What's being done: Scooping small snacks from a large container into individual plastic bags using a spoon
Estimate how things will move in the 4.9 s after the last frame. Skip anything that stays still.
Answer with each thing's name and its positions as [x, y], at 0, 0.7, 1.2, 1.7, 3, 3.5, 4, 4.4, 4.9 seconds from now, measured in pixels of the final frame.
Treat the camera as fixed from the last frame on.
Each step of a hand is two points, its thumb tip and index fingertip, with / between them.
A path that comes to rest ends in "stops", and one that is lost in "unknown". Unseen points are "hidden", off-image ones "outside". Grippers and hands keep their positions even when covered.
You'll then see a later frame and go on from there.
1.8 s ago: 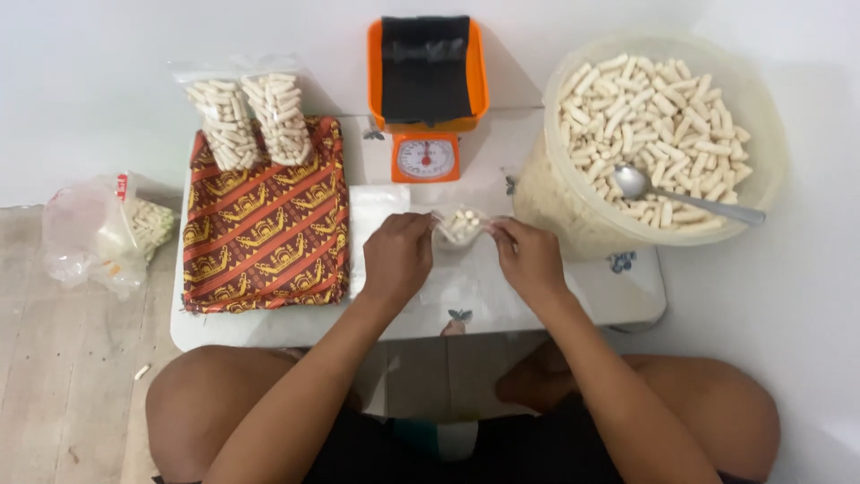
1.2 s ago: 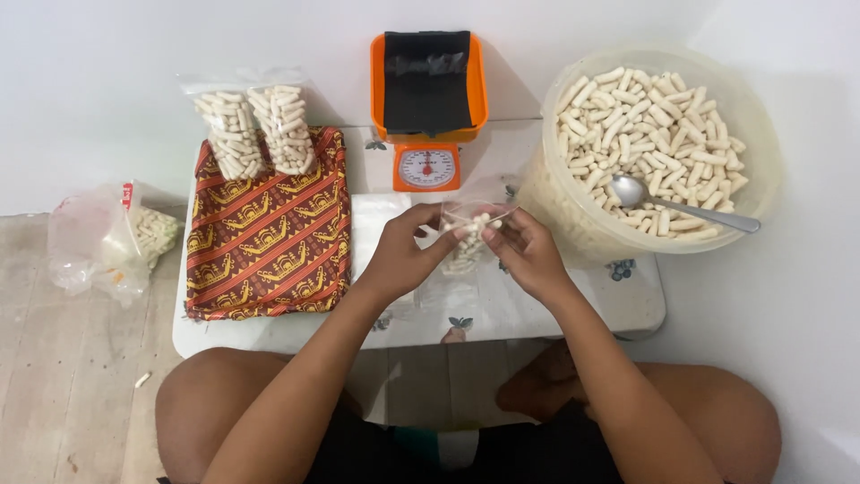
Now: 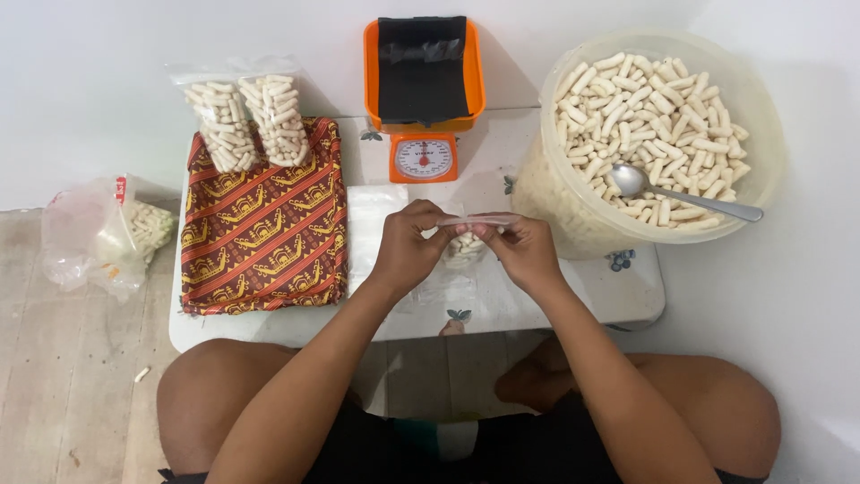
small clear zip bag partly filled with snacks: [466, 241] [464, 252] [460, 250] [457, 253] [466, 214] [434, 202] [439, 205] [454, 208] [461, 215]
metal spoon: [683, 196] [683, 196] [683, 196] [683, 196] [683, 196] [660, 189] [691, 178] [713, 169] [695, 150]
left hand: [464, 227]/[464, 222] [450, 238]/[453, 232] [455, 239]/[455, 233] [444, 243]/[441, 234] [484, 258]/[443, 173] [473, 241]/[416, 140] [473, 244]/[426, 147] [480, 246]/[446, 153] [485, 252]/[458, 169]
right hand: [472, 225]/[470, 219] [484, 236]/[483, 233] [474, 239]/[475, 232] [474, 240]/[471, 237] [500, 214]/[483, 190] [664, 193]/[659, 160] [744, 161]/[748, 164] [777, 153]/[764, 149] [741, 133]/[726, 138]

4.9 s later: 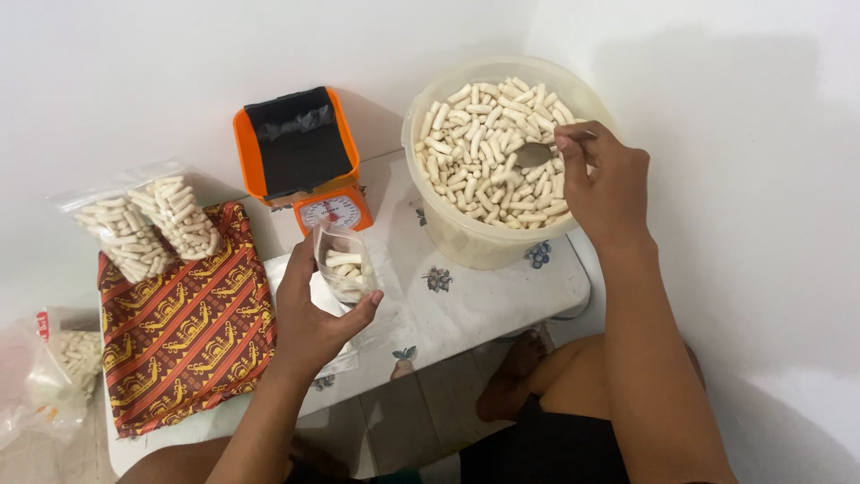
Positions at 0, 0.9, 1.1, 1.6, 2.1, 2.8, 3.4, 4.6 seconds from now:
small clear zip bag partly filled with snacks: [345, 266] [351, 269] [352, 270] [385, 269] [414, 268] [388, 257] [375, 259] [379, 262]
metal spoon: [555, 147] [575, 174] [576, 178] [576, 170] [531, 185] [540, 202] [554, 140] [572, 174]
left hand: [379, 293]/[330, 226] [382, 294]/[333, 225] [384, 296]/[337, 227] [413, 291]/[366, 220] [438, 291]/[396, 224] [419, 278]/[365, 215] [407, 276]/[351, 215] [411, 280]/[355, 218]
right hand: [564, 131]/[557, 137] [603, 143]/[581, 159] [603, 145]/[581, 162] [612, 137]/[587, 146] [568, 149]/[540, 159] [560, 201]/[531, 193] [565, 126]/[554, 141] [614, 143]/[588, 155]

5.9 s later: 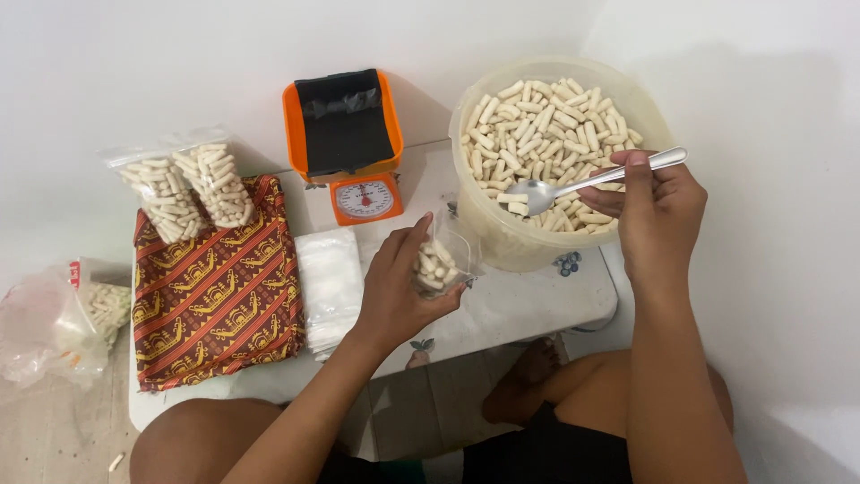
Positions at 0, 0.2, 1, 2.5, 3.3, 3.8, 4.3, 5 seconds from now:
small clear zip bag partly filled with snacks: [441, 258] [442, 259] [401, 250] [390, 252] [400, 255] [400, 255] [411, 260] [455, 258]
metal spoon: [595, 179] [600, 176] [495, 255] [594, 152] [629, 187] [626, 186] [615, 191] [584, 189]
left hand: [459, 285]/[430, 215] [461, 289]/[430, 216] [427, 275]/[393, 195] [401, 290]/[380, 211] [411, 294]/[391, 212] [409, 296]/[390, 217] [425, 295]/[402, 217] [476, 292]/[446, 212]
right hand: [644, 159]/[617, 162] [646, 148]/[620, 157] [538, 271]/[519, 259] [606, 136]/[599, 145] [664, 163]/[639, 173] [671, 161]/[645, 169] [657, 163]/[634, 171] [627, 156]/[603, 159]

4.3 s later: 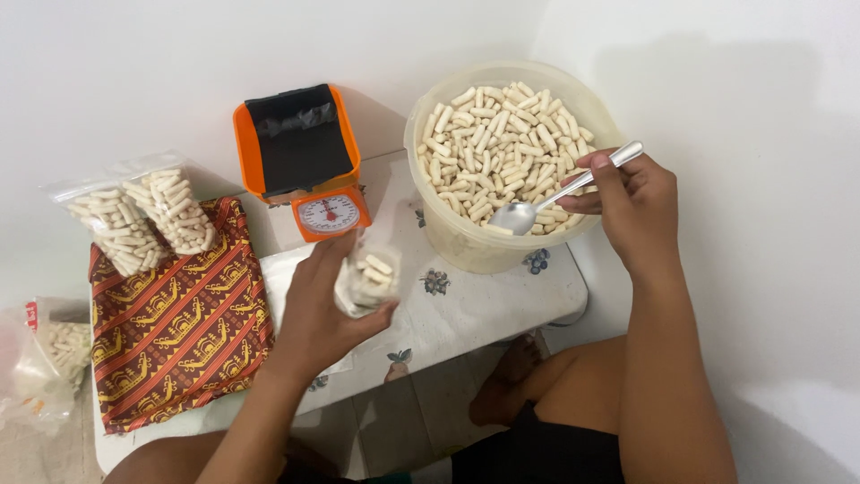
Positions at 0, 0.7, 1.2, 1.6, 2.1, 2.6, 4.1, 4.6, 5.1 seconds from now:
small clear zip bag partly filled with snacks: [374, 274] [419, 267] [402, 268] [397, 268] [400, 269] [402, 269] [383, 265] stops
metal spoon: [567, 190] [536, 190] [463, 256] [466, 252] [460, 254] [453, 249] [533, 168] [559, 186] [578, 180]
left hand: [392, 308]/[361, 231] [444, 300]/[406, 223] [428, 297]/[387, 223] [424, 295]/[382, 224] [425, 295]/[387, 223] [424, 292]/[388, 224] [409, 291]/[361, 223] [408, 292]/[365, 227] [408, 292]/[367, 226]
right hand: [603, 160]/[583, 168] [571, 156]/[551, 160] [484, 248]/[471, 248] [491, 242]/[479, 241] [475, 252]/[466, 255] [467, 265]/[462, 267] [543, 157]/[537, 166] [578, 160]/[562, 173] [608, 149]/[588, 160]

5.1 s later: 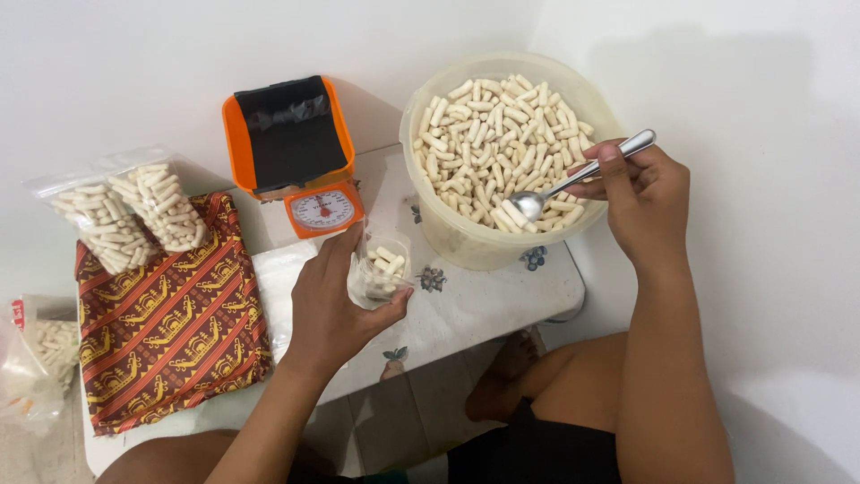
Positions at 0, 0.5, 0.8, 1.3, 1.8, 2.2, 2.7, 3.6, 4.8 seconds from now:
small clear zip bag partly filled with snacks: [383, 266] [384, 268] [385, 268] [410, 274] [418, 272] [405, 267] [396, 269] [390, 268] [395, 273]
metal spoon: [579, 176] [583, 173] [586, 171] [583, 162] [510, 205] [478, 237] [468, 250] [545, 190] [571, 180]
left hand: [405, 290]/[362, 223] [407, 291]/[364, 223] [407, 292]/[364, 223] [430, 302]/[395, 232] [441, 302]/[407, 231] [430, 296]/[390, 227] [420, 291]/[382, 223] [410, 291]/[366, 222] [414, 292]/[373, 226]
right hand: [610, 145]/[589, 156] [617, 145]/[594, 157] [622, 139]/[601, 154] [620, 131]/[598, 142] [534, 178]/[516, 183] [502, 229]/[491, 226] [497, 242]/[482, 242] [565, 168]/[557, 176] [600, 151]/[579, 164]

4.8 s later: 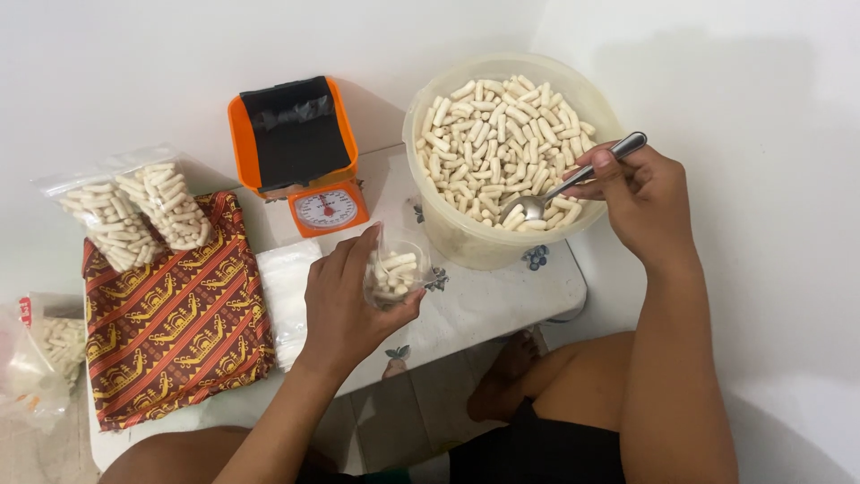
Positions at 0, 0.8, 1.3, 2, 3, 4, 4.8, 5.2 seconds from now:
small clear zip bag partly filled with snacks: [398, 272] [398, 271] [424, 270] [402, 259] [393, 262] [395, 261] [375, 259] [377, 259]
metal spoon: [572, 179] [562, 183] [569, 170] [470, 243] [472, 260] [490, 246] [549, 168] [538, 158]
left hand: [417, 290]/[376, 225] [417, 295]/[377, 226] [446, 294]/[407, 225] [428, 280]/[378, 218] [424, 285]/[375, 220] [424, 285]/[374, 222] [395, 281]/[343, 219] [398, 281]/[346, 220]
right hand: [601, 150]/[580, 163] [591, 153]/[572, 166] [612, 141]/[588, 144] [493, 246]/[488, 234] [500, 259]/[490, 247] [525, 249]/[515, 236] [562, 139]/[557, 150] [539, 144]/[529, 161]

